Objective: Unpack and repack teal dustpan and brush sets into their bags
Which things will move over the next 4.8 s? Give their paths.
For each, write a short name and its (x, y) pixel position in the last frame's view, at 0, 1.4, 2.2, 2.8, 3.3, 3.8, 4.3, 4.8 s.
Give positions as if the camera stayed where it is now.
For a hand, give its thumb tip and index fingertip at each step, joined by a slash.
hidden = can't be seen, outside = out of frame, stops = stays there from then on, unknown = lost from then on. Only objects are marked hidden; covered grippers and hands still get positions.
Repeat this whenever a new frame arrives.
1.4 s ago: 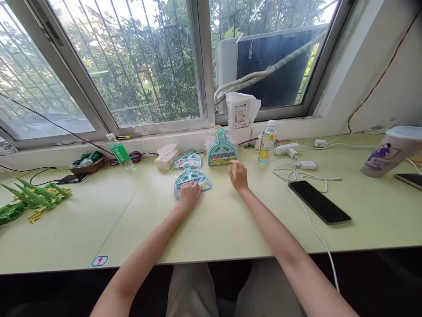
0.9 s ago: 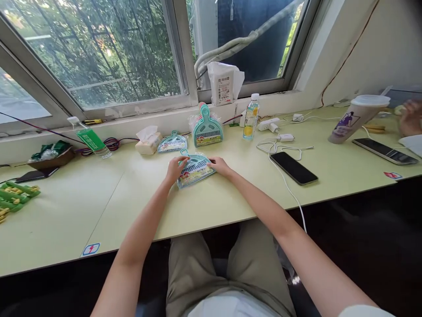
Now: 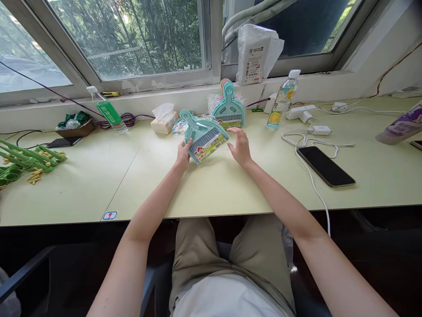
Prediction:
teal dustpan: (205, 139) (212, 141) (211, 147) (213, 141) (219, 155) (221, 159) (222, 161) (223, 164)
teal hand brush: (204, 137) (210, 140) (210, 146) (212, 140) (217, 153) (220, 157) (221, 159) (220, 163)
colorful paper label: (209, 147) (223, 146) (226, 151) (226, 142) (284, 134) (280, 142) (275, 147) (275, 147)
clear plastic bag: (204, 139) (206, 142) (182, 151) (168, 150) stops
left hand: (193, 137)/(193, 138) (190, 137)/(195, 143) (172, 140)/(174, 141) (203, 141)/(202, 147) (204, 143)/(205, 153) (208, 147)/(209, 156) (209, 148)/(210, 157) (212, 151)/(211, 160)
right hand: (226, 141)/(226, 130) (223, 142)/(228, 134) (224, 145)/(226, 135) (229, 138)/(229, 135) (277, 128)/(272, 125) (276, 136)/(282, 132) (268, 134)/(260, 131) (221, 146)/(222, 148)

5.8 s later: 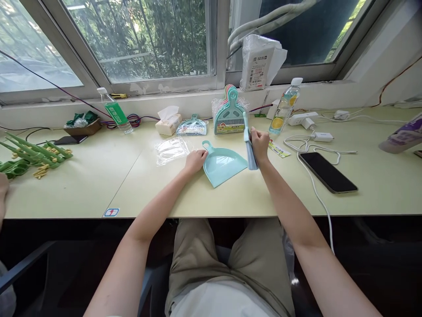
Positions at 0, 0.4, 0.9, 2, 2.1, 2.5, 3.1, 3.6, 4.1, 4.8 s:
teal dustpan: (222, 165) (220, 164) (218, 164) (221, 165) (220, 165) (217, 167) (230, 169) (230, 169) (231, 168) (224, 158)
teal hand brush: (249, 145) (251, 155) (253, 153) (250, 149) (243, 151) (230, 167) (228, 169) (229, 169) (230, 168) (223, 156)
left hand: (207, 151)/(207, 160) (199, 150)/(203, 153) (199, 155)/(204, 155) (199, 155)/(207, 155) (199, 155)/(208, 156) (201, 155)/(209, 155) (208, 156)/(215, 152) (207, 158)/(214, 158) (208, 157)/(215, 157) (219, 157)/(217, 148)
right hand: (252, 129)/(246, 141) (251, 143)/(254, 147) (251, 148)/(254, 147) (248, 141)/(250, 141) (243, 141)/(245, 141) (224, 157)/(227, 156) (220, 159)/(224, 159) (220, 160)/(222, 160) (221, 160)/(223, 159) (240, 139)/(238, 141)

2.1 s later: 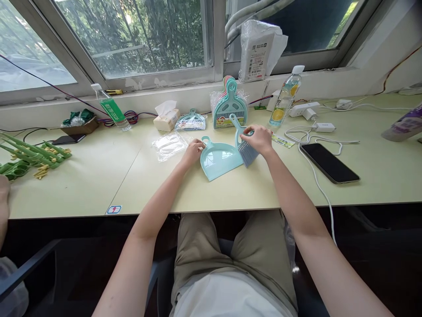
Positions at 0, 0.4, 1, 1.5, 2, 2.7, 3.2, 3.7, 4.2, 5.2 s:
teal dustpan: (220, 159) (216, 162) (230, 163) (230, 163) (231, 162) (224, 153) (219, 151) (219, 150) (219, 151) (213, 140)
teal hand brush: (243, 144) (230, 162) (228, 163) (229, 163) (230, 162) (223, 151) (218, 149) (218, 148) (217, 148) (212, 137)
colorful paper label: (280, 139) (280, 139) (280, 139) (280, 139) (280, 139) (280, 139) (268, 135) (257, 139) (231, 140) (222, 134)
left hand: (198, 151)/(207, 151) (201, 151)/(208, 150) (208, 151)/(215, 146) (207, 153)/(214, 153) (208, 152)/(214, 151) (219, 151)/(217, 143) (213, 150)/(210, 141) (212, 148)/(208, 140) (212, 151)/(209, 138) (210, 146)/(199, 130)
right hand: (242, 135)/(244, 135) (224, 152)/(226, 150) (220, 153)/(224, 153) (220, 155)/(222, 154) (221, 155)/(223, 153) (240, 133)/(238, 135) (263, 139)/(261, 135) (257, 141)/(255, 134) (228, 146)/(226, 144) (228, 135)/(238, 125)

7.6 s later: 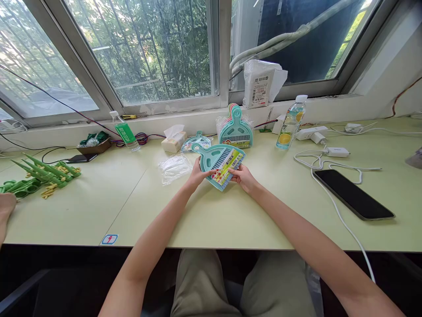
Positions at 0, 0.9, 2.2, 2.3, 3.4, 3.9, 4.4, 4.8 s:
teal dustpan: (221, 164) (222, 164) (218, 169) (220, 167) (221, 160) (223, 158) stops
teal hand brush: (219, 161) (220, 162) (216, 167) (218, 165) (220, 157) (222, 155) stops
clear plastic bag: (175, 168) (171, 169) (192, 148) (194, 147) (205, 147) (209, 150) (215, 148) (212, 151)
left hand: (218, 171)/(207, 156) (192, 161)/(192, 155) (197, 164)/(204, 156) (197, 163)/(205, 154) (201, 155)/(204, 155) (216, 164)/(219, 163) (224, 170)/(209, 158) (219, 169)/(222, 159)

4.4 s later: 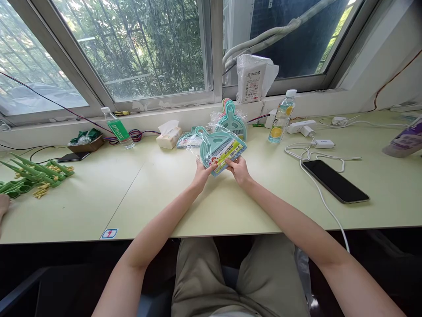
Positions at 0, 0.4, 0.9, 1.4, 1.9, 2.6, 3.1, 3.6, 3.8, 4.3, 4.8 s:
teal dustpan: (220, 150) (220, 151) (208, 164) (205, 168) (203, 169) (212, 161) (218, 149) (224, 145) (221, 148) stops
teal hand brush: (219, 147) (219, 148) (207, 162) (203, 166) (202, 167) (210, 158) (217, 147) (223, 142) (219, 146) stops
colorful paper label: (226, 155) (226, 156) (216, 167) (214, 170) (213, 172) (218, 165) (224, 156) (229, 154) (225, 156) stops
clear plastic bag: (209, 142) (206, 144) (192, 159) (188, 168) (187, 170) (199, 152) (212, 139) (221, 137) (217, 142) (221, 144) (221, 145)
left hand: (219, 163)/(204, 153) (213, 163)/(217, 153) (210, 165)/(215, 157) (213, 166)/(216, 160) (211, 165)/(213, 161) (207, 159)/(203, 147) (213, 158)/(215, 156) (215, 157)/(217, 153) (208, 153)/(209, 148) (216, 159)/(212, 151) (215, 161)/(209, 154)
right hand: (224, 158)/(228, 155) (223, 159)/(227, 155) (214, 169)/(217, 162) (212, 173)/(213, 164) (211, 175)/(212, 166) (215, 167)/(217, 160) (225, 157)/(227, 153) (228, 156)/(232, 150) (225, 157)/(230, 153) stops

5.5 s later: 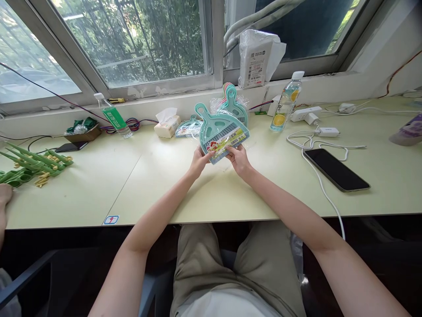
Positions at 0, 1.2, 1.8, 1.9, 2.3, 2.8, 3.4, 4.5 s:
teal dustpan: (222, 134) (217, 135) (206, 134) (205, 135) (216, 141) (220, 142) (218, 139) (222, 135)
teal hand brush: (220, 131) (215, 132) (205, 132) (204, 134) (214, 139) (218, 139) (217, 137) (222, 132)
colorful paper label: (225, 142) (222, 142) (210, 139) (209, 140) (219, 146) (222, 146) stops
clear plastic bag: (221, 134) (218, 139) (207, 135) (206, 135) (216, 141) (220, 142) (218, 139) (222, 134)
left hand: (218, 151)/(211, 145) (214, 151)/(207, 141) (200, 147)/(196, 139) (199, 148)/(197, 141) (208, 154)/(208, 150) (217, 158)/(214, 152) (215, 161)/(213, 149) (209, 145)/(208, 147)
right hand: (226, 146)/(230, 142) (232, 140)/(232, 140) (241, 140)/(237, 134) (235, 143)/(232, 132) (236, 137)/(235, 138) (239, 135)/(237, 137) (237, 139)/(237, 130) (240, 140)/(239, 136)

